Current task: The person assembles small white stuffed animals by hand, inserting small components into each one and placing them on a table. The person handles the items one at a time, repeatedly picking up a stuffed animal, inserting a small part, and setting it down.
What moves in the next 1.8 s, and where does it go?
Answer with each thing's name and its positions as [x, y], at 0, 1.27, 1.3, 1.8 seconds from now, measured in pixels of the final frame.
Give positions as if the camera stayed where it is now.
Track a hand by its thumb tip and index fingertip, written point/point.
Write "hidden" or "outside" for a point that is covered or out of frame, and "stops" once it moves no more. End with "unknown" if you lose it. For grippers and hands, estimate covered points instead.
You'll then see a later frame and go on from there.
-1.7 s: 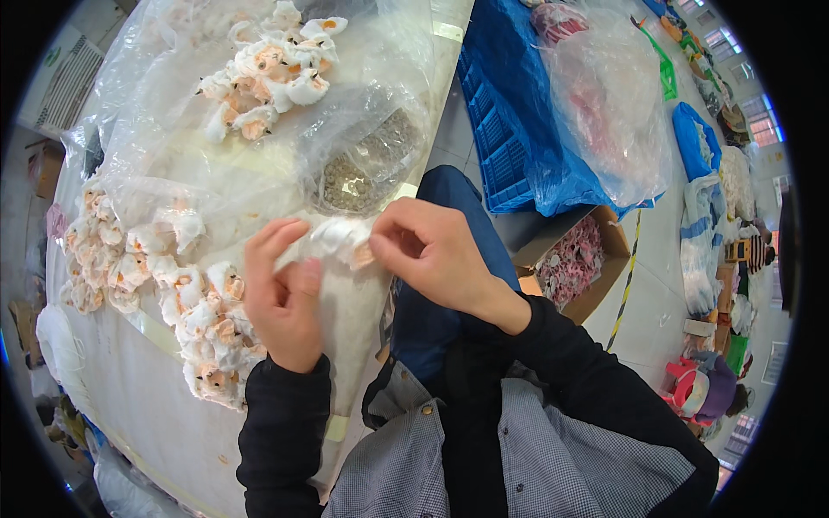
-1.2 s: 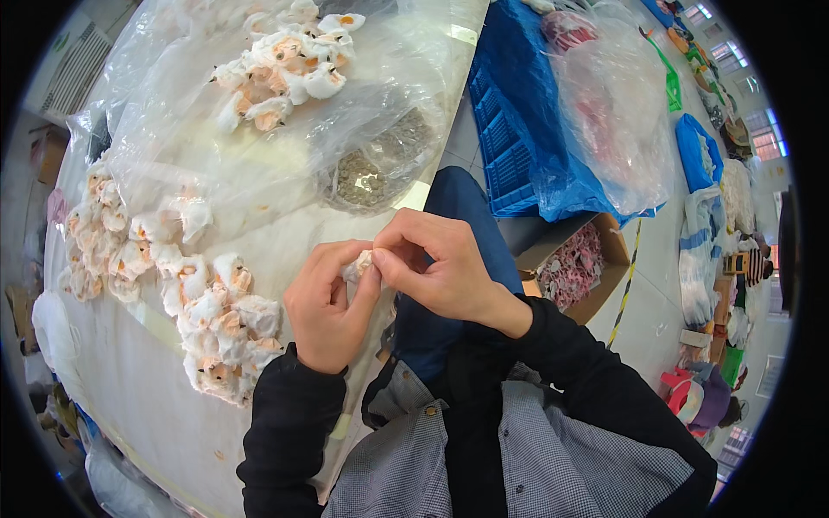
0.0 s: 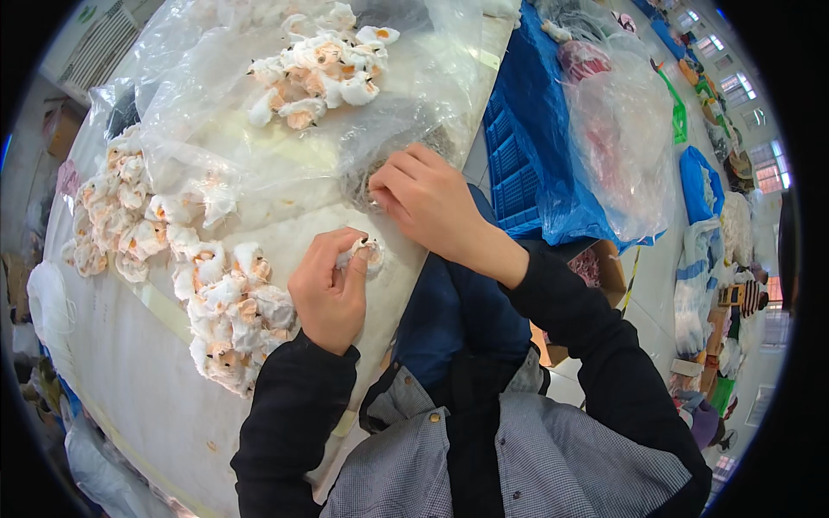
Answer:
small white and peach stuffed animal: [363, 255] [367, 267] [367, 265] [381, 263]
left hand: [362, 253]/[359, 240] [374, 263]/[376, 248] [374, 263]/[376, 247] [383, 262]/[386, 249]
right hand: [379, 194]/[380, 189] [388, 257]/[392, 250] [387, 256]/[391, 249] [402, 256]/[400, 248]

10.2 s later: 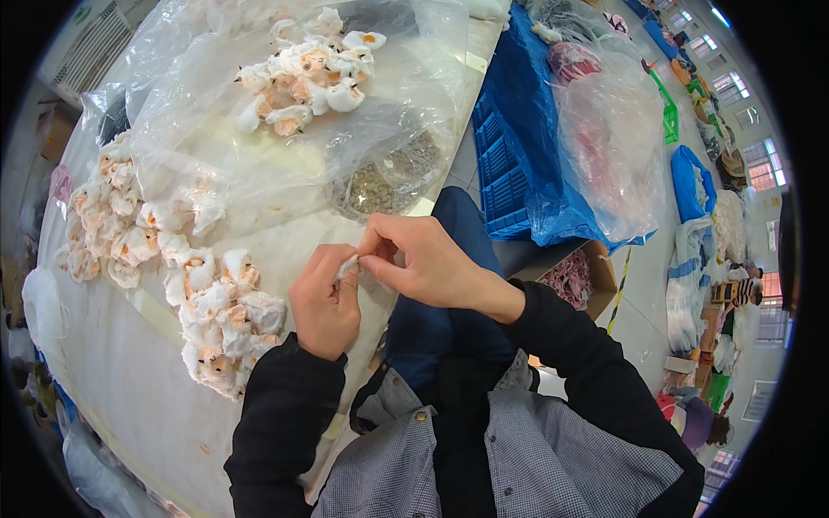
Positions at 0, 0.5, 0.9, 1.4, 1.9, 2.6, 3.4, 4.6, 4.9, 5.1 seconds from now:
small white and peach stuffed animal: [348, 267] [350, 270] [349, 269] [362, 275] [254, 112] hidden hidden hidden hidden hidden
small white and peach stuffed animal: hidden hidden hidden hidden hidden hidden hidden hidden [169, 232] [190, 221]
left hand: [350, 268]/[356, 252] [351, 271]/[356, 254] [351, 271]/[355, 253] [364, 275]/[369, 259] [279, 118]/[242, 101] [149, 257]/[134, 226] [178, 241]/[172, 237] [184, 246]/[186, 236] [185, 229]/[177, 215] [203, 225]/[183, 218]
right hand: [366, 262]/[372, 256] [363, 262]/[371, 255] [365, 264]/[367, 254] [380, 280]/[387, 264] [396, 283]/[406, 285] [335, 266]/[342, 262] [344, 266]/[356, 270] [339, 273]/[352, 275] stops

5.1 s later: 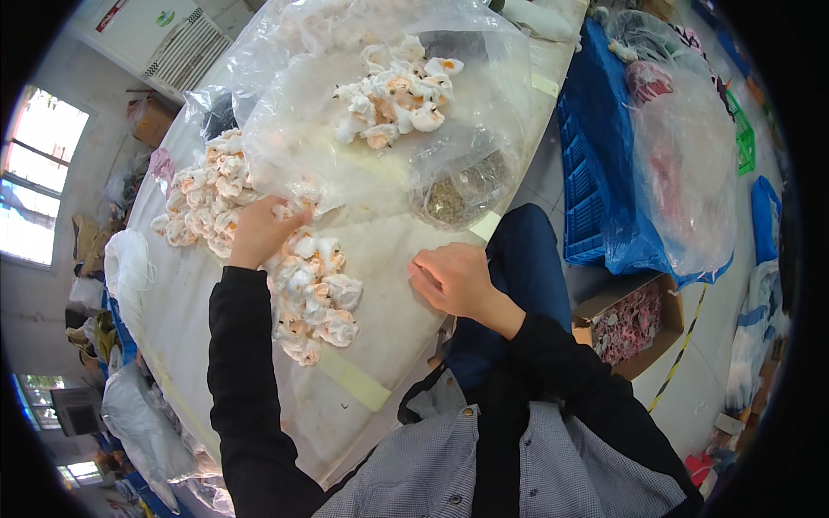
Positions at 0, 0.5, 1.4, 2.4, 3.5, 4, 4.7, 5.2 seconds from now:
small white and peach stuffed animal: [289, 210] [283, 208] [461, 251] [440, 263] [441, 293] [444, 299] [454, 248] [445, 282]
left hand: [300, 214]/[282, 207] [261, 217]/[260, 220] [450, 265]/[449, 258] [438, 261]/[429, 241] [449, 284]/[443, 262] [460, 295]/[444, 265] [426, 256]/[425, 226] [453, 275]/[450, 273]
right hand: [412, 268]/[423, 272] [411, 272]/[419, 273] [471, 265]/[478, 236] [462, 287]/[465, 273] [470, 274]/[467, 261] [467, 277]/[460, 280] [470, 261]/[477, 256] [459, 264]/[467, 260]

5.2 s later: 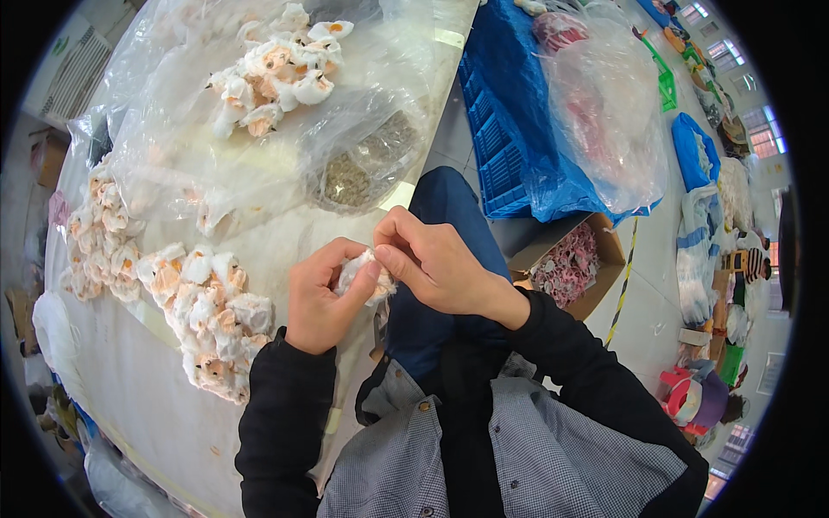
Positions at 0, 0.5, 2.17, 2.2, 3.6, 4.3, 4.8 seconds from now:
small white and peach stuffed animal: [365, 276] [358, 274] [347, 263] [347, 263] [350, 271] [351, 273] [354, 278]
left hand: [372, 265]/[368, 263] [358, 261]/[357, 258] [342, 252]/[343, 255] [342, 253]/[343, 255] [353, 265]/[349, 260] [357, 266]/[354, 259] [362, 262]/[354, 261]
right hand: [376, 252]/[385, 245] [368, 252]/[371, 243] [357, 228]/[361, 222] [357, 231]/[360, 226] [367, 258]/[371, 252] [363, 260]/[365, 254] [366, 254]/[372, 248]

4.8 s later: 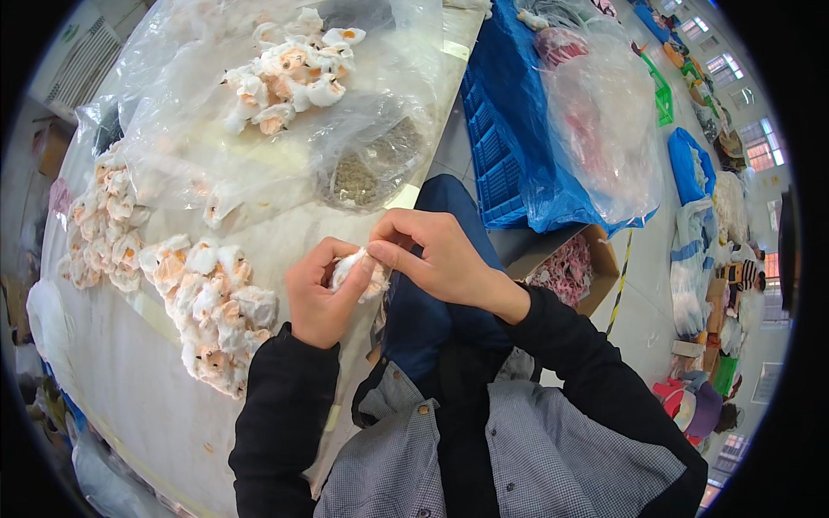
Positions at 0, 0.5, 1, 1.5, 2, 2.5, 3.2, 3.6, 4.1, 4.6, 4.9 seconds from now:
small white and peach stuffed animal: [359, 275] [353, 219] [340, 225] [343, 226] [361, 238] [352, 243] [345, 233] [349, 250] [356, 240] stops
left hand: [367, 260]/[359, 259] [354, 251]/[324, 211] [333, 239]/[318, 212] [340, 246]/[324, 217] [359, 257]/[334, 210] [350, 257]/[334, 225] [341, 249]/[333, 225] [340, 257]/[328, 232] [345, 254]/[350, 232] [351, 257]/[356, 233] [354, 262]/[353, 232]
right hand: [372, 251]/[378, 246] [379, 224]/[385, 223] [363, 249]/[370, 246] [372, 216]/[359, 213] [364, 222]/[375, 225] [357, 222]/[369, 229] [362, 234]/[360, 216] [359, 237]/[359, 228] [374, 231]/[373, 218] [368, 254]/[372, 241] [374, 253]/[379, 242]

